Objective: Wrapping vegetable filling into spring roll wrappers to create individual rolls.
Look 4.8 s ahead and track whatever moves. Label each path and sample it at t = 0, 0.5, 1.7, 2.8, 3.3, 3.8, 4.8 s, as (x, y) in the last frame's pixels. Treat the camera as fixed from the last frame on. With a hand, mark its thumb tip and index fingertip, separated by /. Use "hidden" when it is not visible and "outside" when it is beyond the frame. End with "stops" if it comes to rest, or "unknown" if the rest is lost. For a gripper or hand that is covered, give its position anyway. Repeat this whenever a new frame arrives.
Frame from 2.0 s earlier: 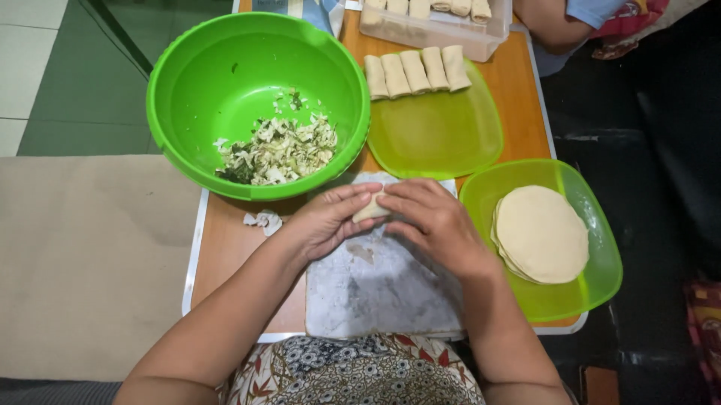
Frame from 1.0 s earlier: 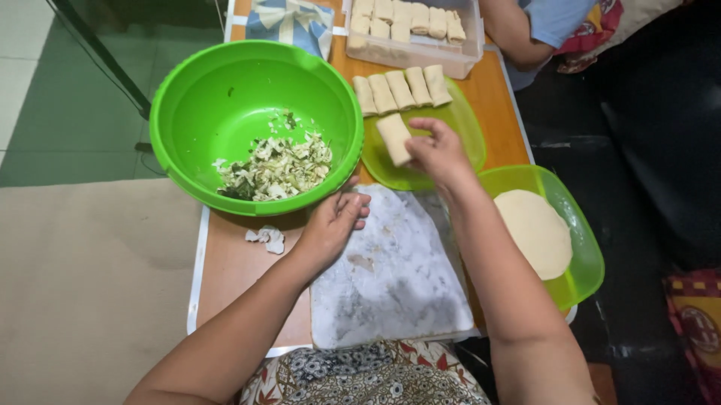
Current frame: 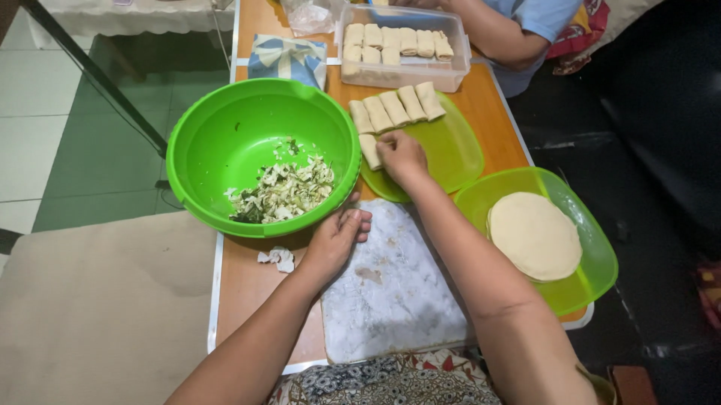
round spring roll wrapper: (535, 235) (535, 235) (541, 253) (547, 252) (547, 251) (549, 259) (540, 300)
left hand: (358, 214)/(360, 197) (375, 225)/(377, 212) (539, 211)/(542, 204) (540, 202)/(533, 202) (537, 215)/(538, 194) (558, 224)/(565, 200) (509, 278)/(524, 274)
right hand: (381, 147)/(386, 139) (465, 159)/(466, 140) (574, 221)/(573, 214) (585, 218)/(587, 210) (572, 216)/(573, 206) (556, 226)/(559, 217) (586, 287)/(575, 276)

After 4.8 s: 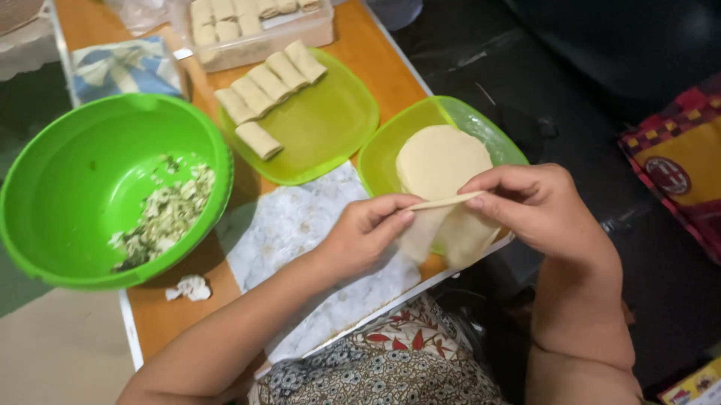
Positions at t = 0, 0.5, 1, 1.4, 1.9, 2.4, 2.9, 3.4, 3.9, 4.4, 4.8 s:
round spring roll wrapper: (446, 226) (313, 257) (271, 251) (302, 267) (308, 265) (294, 265) (292, 257) (289, 255) (298, 286) (297, 252) (298, 257)
left hand: (410, 216)/(425, 207) (278, 244)/(293, 241) (268, 290)/(269, 274) (261, 269)/(249, 251) (273, 258)/(270, 256) (257, 287)/(276, 268) (279, 221)/(286, 193) (253, 237)/(249, 232) (272, 291)/(266, 278) (256, 235)/(250, 211) (259, 238)/(248, 209)
right hand: (476, 200)/(466, 192) (346, 239)/(333, 233) (328, 258)/(317, 253) (310, 233)/(312, 213) (315, 239)/(312, 220) (340, 254)/(328, 253) (354, 258)/(351, 247) (296, 224)/(304, 213) (343, 280)/(323, 243) (307, 216)/(297, 201) (269, 230)/(269, 221)

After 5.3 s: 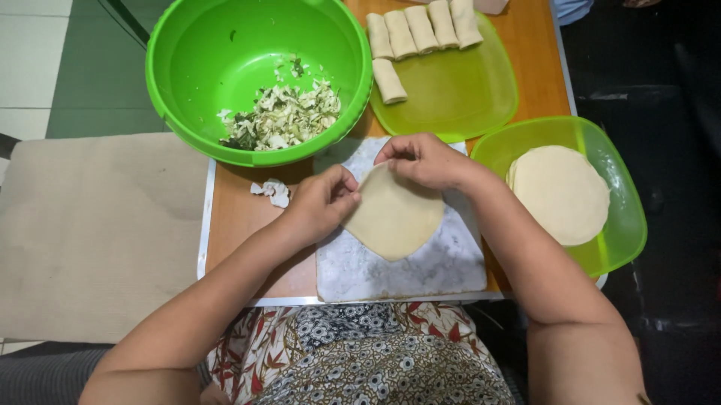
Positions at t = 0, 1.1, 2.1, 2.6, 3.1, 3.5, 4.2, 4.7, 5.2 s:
round spring roll wrapper: (394, 210) (389, 193) (394, 194) (397, 220) (398, 222) (396, 226) (403, 216) stops
left hand: (359, 201)/(351, 194) (367, 230)/(365, 215) (406, 248)/(416, 233) (419, 197)/(431, 188) (432, 193)/(439, 192) (429, 192)/(439, 187) (396, 201)/(410, 167) (375, 193)/(397, 177) (376, 191)/(395, 173)
right hand: (388, 168)/(379, 169) (389, 221)/(386, 219) (439, 204)/(446, 201) (439, 221)/(442, 207) (444, 215)/(451, 202) (438, 210)/(444, 194) (386, 129)/(384, 113) (287, 141)/(235, 123) (279, 126)/(255, 121)

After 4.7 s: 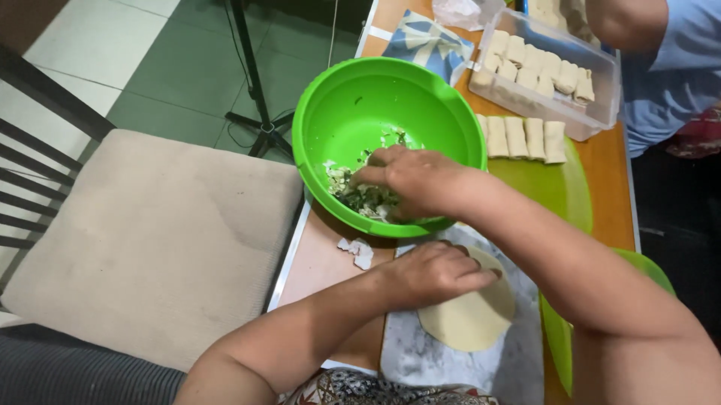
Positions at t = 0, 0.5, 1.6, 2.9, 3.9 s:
left hand: (464, 283)/(493, 277) (461, 280)/(487, 271) (456, 264)/(486, 247) (473, 283)/(488, 257) (474, 280)/(486, 256)
right hand: (394, 212)/(352, 182) (378, 191)/(353, 178) (370, 213)/(363, 209) (416, 201)/(402, 173) (416, 175)/(409, 157)

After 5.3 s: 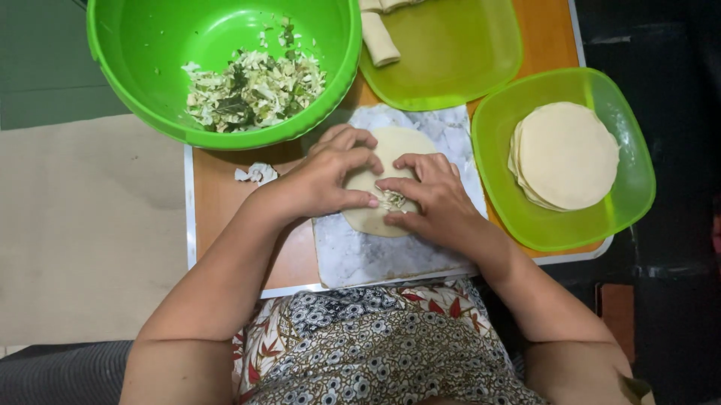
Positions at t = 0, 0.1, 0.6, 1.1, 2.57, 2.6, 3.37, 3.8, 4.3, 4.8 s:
left hand: (374, 208)/(377, 173) (370, 209)/(372, 180) (368, 209)/(367, 200) (369, 218)/(381, 176) (375, 191)/(383, 183) (375, 192)/(384, 184) (376, 214)/(382, 190) (376, 199)/(380, 188) (376, 204)/(381, 185) (365, 186)/(377, 183)
right hand: (391, 223)/(380, 186) (393, 228)/(381, 183) (391, 214)/(394, 190) (408, 203)/(403, 180) (416, 202)/(405, 194) (416, 202)/(402, 192) (399, 230)/(394, 219) (391, 238)/(392, 233) (398, 187)/(396, 176) (398, 182)/(399, 177)

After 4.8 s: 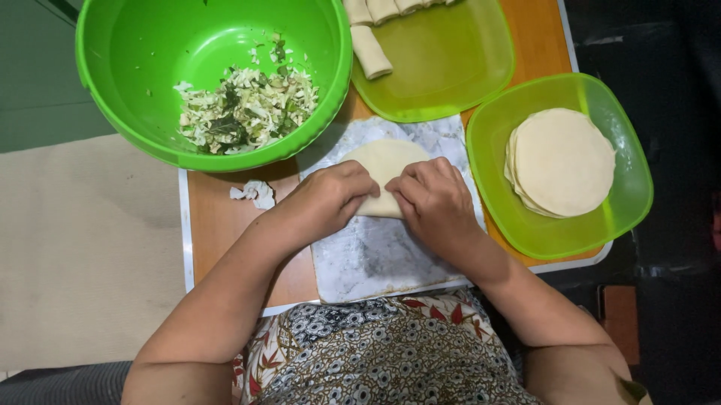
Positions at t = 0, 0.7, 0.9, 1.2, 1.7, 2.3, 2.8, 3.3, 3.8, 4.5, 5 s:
round spring roll wrapper: (383, 177) (385, 174) (388, 173) (390, 174) (392, 169) (392, 181) (397, 176) (386, 187) (383, 186) (359, 179) (333, 196)
left hand: (362, 198)/(374, 194) (393, 237)/(409, 204) (395, 250)/(413, 203) (404, 249)/(417, 210) (411, 206)/(413, 171) (396, 175)/(411, 153) (389, 165)/(402, 152) (399, 185)/(415, 160) (395, 187)/(418, 160) (383, 242)/(395, 218) (388, 264)/(389, 222)
right hand: (395, 193)/(395, 187) (429, 228)/(422, 205) (433, 228)/(426, 209) (428, 220)/(433, 214) (422, 224)/(422, 203) (407, 230)/(399, 215) (402, 232)/(389, 213) (379, 241)/(378, 213) (377, 238)/(376, 207) (395, 216)/(377, 173) (327, 189)/(317, 182)

